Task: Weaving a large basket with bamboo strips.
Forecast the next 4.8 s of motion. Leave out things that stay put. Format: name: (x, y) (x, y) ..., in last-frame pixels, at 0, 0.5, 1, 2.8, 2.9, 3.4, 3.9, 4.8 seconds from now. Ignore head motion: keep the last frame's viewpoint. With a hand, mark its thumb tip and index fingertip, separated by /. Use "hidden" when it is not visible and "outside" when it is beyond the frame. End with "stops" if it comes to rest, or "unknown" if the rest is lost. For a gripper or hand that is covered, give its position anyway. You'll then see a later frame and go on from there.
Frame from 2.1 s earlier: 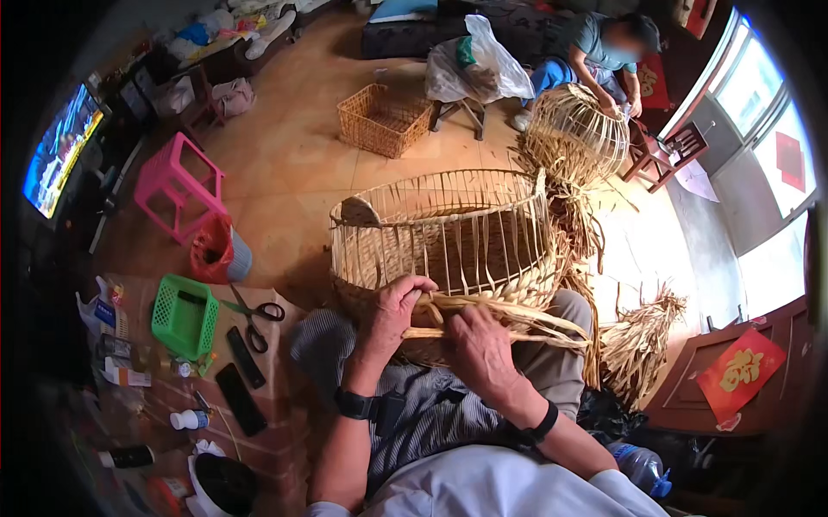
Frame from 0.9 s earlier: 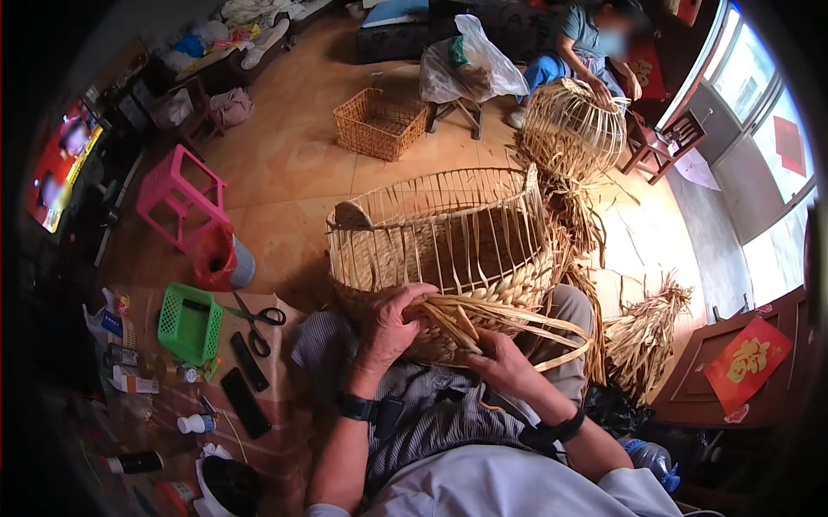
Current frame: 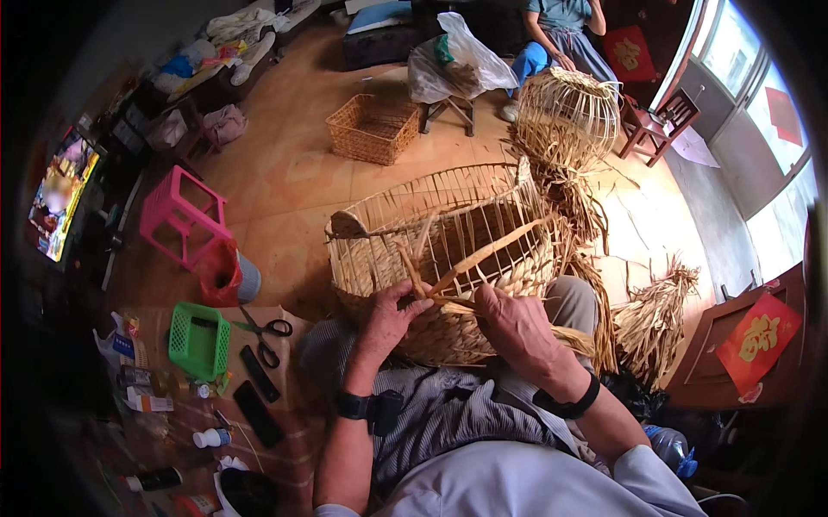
bunch of tan weaving strips: (466, 300) (458, 303) (454, 292) (452, 298) (452, 297) (452, 315) (452, 322) (443, 318)
left hand: (431, 303)/(425, 290) (433, 303)/(424, 294) (426, 302)/(427, 283) (425, 291)/(426, 291) (424, 291)/(426, 291) (425, 294)/(425, 291) (422, 282)/(420, 275) (427, 284)/(423, 270)
right hand: (484, 311)/(488, 301) (448, 343)/(454, 321) (431, 310)/(434, 292) (439, 319)/(440, 301) (441, 321)/(439, 300) (443, 337)/(433, 315) (450, 341)/(437, 321) (440, 355)/(433, 337)

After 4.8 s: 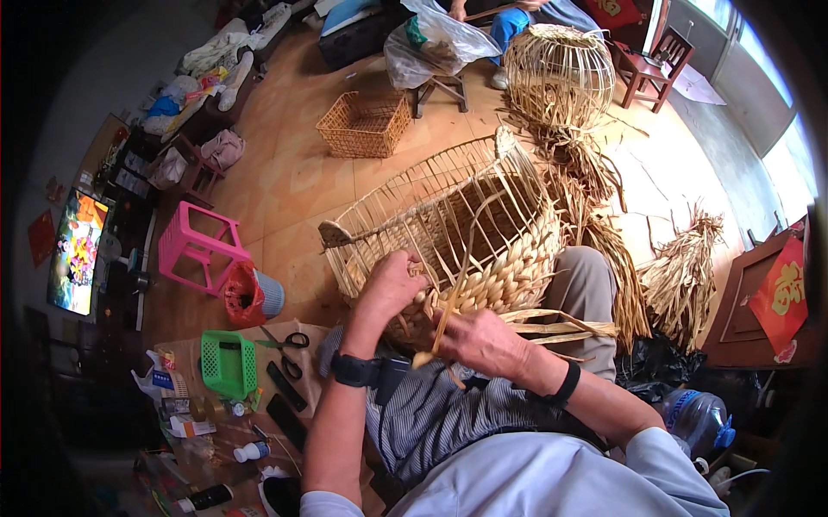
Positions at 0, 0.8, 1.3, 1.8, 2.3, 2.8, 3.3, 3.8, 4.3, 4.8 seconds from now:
large oval half-woven basket: (442, 238) (441, 237) (432, 249) (425, 254) (429, 256) stops
bunch of tan weaving strips: (448, 310) (435, 277) (449, 291) (440, 289) (454, 281) (459, 265) (473, 236) (481, 238) (484, 259) (482, 257)
left hand: (427, 277)/(423, 264) (421, 270)/(429, 240) (430, 275)/(438, 245) (428, 278)/(430, 259) (438, 275)/(437, 258) (441, 282)/(436, 255) (440, 279)/(438, 262) (438, 275)/(440, 261) (437, 277)/(441, 268) (433, 274)/(436, 268)
right hand: (447, 349)/(437, 332) (443, 264)/(438, 247) (446, 265)/(447, 243) (428, 255)/(434, 257) (464, 258)/(448, 242) (454, 260)/(463, 281) (534, 181)/(532, 173) (551, 202)/(548, 186) (610, 247)/(570, 254) (707, 201)/(676, 154)

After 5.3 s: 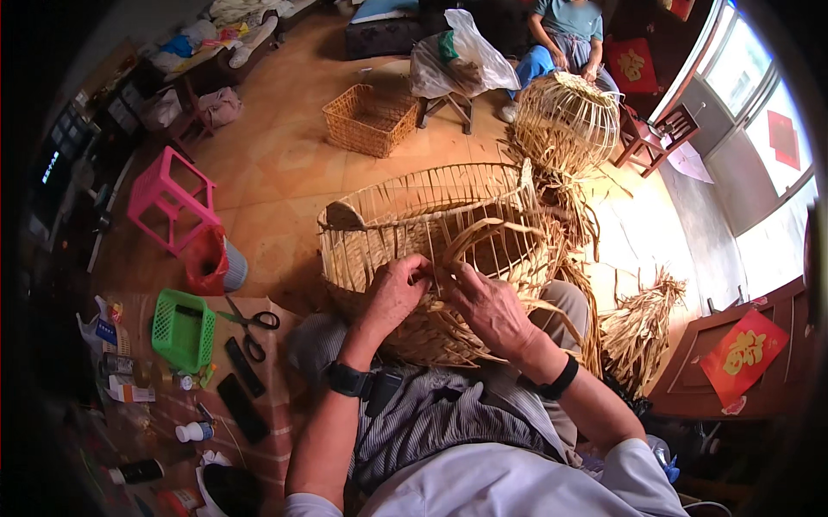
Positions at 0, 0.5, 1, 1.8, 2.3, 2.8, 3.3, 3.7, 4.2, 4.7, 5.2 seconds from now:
bunch of tan weaving strips: (459, 258) (446, 274) (449, 293) (442, 298) (447, 302) (455, 309) (470, 314) (473, 333) (485, 329) (470, 308) (462, 309)
left hand: (432, 280)/(431, 274) (430, 299)/(430, 295) (434, 309)/(435, 293) (430, 300)/(428, 286) (429, 295)/(430, 280) (433, 298)/(437, 280) (439, 299)/(443, 280) (439, 295)/(439, 280) (439, 291)/(441, 276) (415, 294)/(425, 273) (410, 297)/(422, 285)
right hand: (454, 307)/(447, 268) (458, 297)/(450, 287) (465, 329)/(456, 301) (442, 315)/(448, 297) (444, 326)/(449, 309) (466, 346)/(471, 337) (481, 376)/(469, 354) (484, 379)/(485, 381) (591, 306)/(590, 300) (461, 323)/(468, 307) (484, 309)/(481, 307)

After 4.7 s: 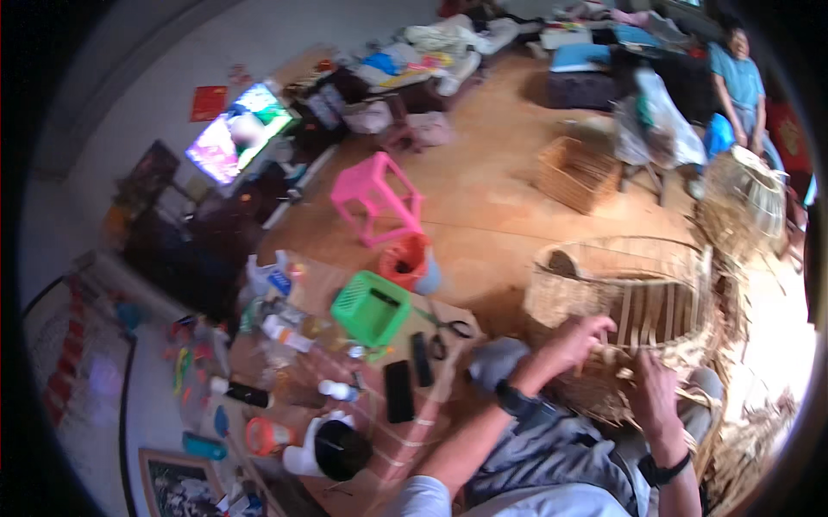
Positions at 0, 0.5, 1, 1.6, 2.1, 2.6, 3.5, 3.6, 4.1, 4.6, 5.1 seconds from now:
bunch of tan weaving strips: (634, 368) (628, 368) (635, 367) (636, 362) (639, 363) (666, 378) (652, 325) (652, 324) (654, 293) (656, 305) (661, 311)
left hand: (596, 344)/(609, 329) (593, 345)/(605, 338) (591, 347)/(604, 341) (592, 351)/(600, 340) (599, 371)/(617, 342) (608, 371)/(620, 344) (606, 352)/(613, 339) (606, 352)/(613, 339) (618, 361)/(623, 347) (626, 355)/(622, 355) (616, 355)/(615, 354)
right hand: (623, 379)/(633, 367) (644, 373)/(642, 371) (621, 396)/(626, 390) (644, 378)/(641, 366) (640, 382)/(645, 367) (729, 434)/(717, 438) (625, 340)/(627, 335) (628, 339)/(630, 332) (633, 312)/(637, 312) (639, 327)/(637, 314) (639, 316)/(638, 305)

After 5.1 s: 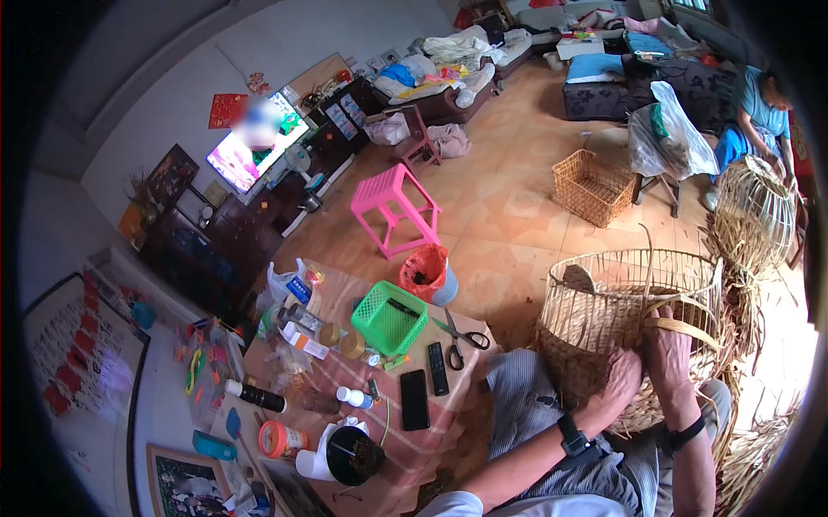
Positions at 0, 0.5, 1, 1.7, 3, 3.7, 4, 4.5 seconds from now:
bunch of tan weaving strips: (673, 323) (666, 321) (677, 339) (656, 356) (674, 358) (671, 375) (659, 378) (653, 387)
left hand: (629, 367)/(628, 366) (639, 359)/(636, 354) (643, 359)/(638, 354) (612, 322)/(621, 323) (476, 355)/(464, 343) (530, 460)/(589, 352) (574, 435)/(605, 383) (608, 366)/(621, 362)
right hand: (651, 328)/(651, 317) (652, 335)/(649, 315) (668, 362)/(678, 351) (663, 361)/(660, 364) (661, 371)/(657, 368) (698, 381)/(691, 382) (667, 408)/(664, 412) (656, 431)/(660, 427)

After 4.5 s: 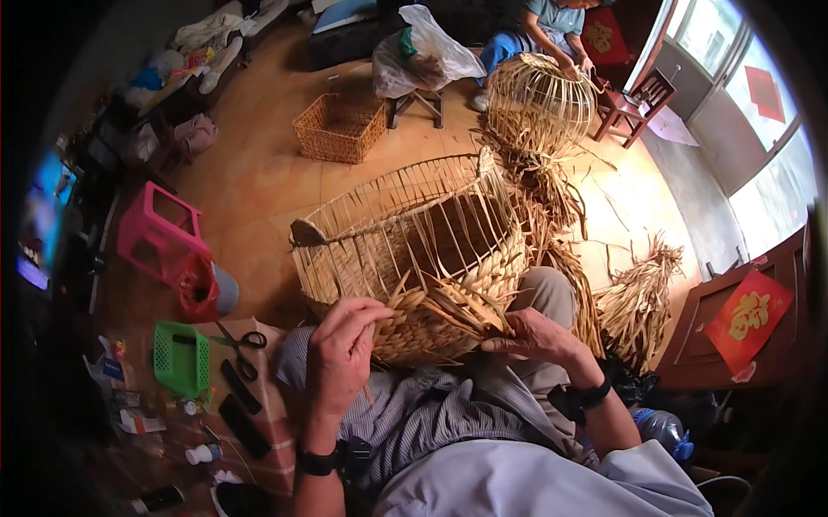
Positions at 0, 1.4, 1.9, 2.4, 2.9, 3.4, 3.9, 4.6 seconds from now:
bunch of tan weaving strips: (459, 308) (471, 300) (472, 301) (487, 283) (478, 292) (468, 280) (457, 275) (448, 213)
left hand: (371, 323)/(385, 313) (423, 296)/(427, 283) (424, 312)/(429, 293) (429, 298)/(421, 284) (432, 290)/(424, 282) (433, 287)/(426, 280) (426, 294)/(427, 272) (448, 318)/(421, 277)
right hand: (489, 351)/(494, 341) (461, 335)/(471, 331) (461, 320)/(459, 342) (562, 256)/(549, 241) (529, 382)/(514, 393) (536, 300)/(535, 290) (452, 266)/(451, 266) (420, 260)/(424, 251)

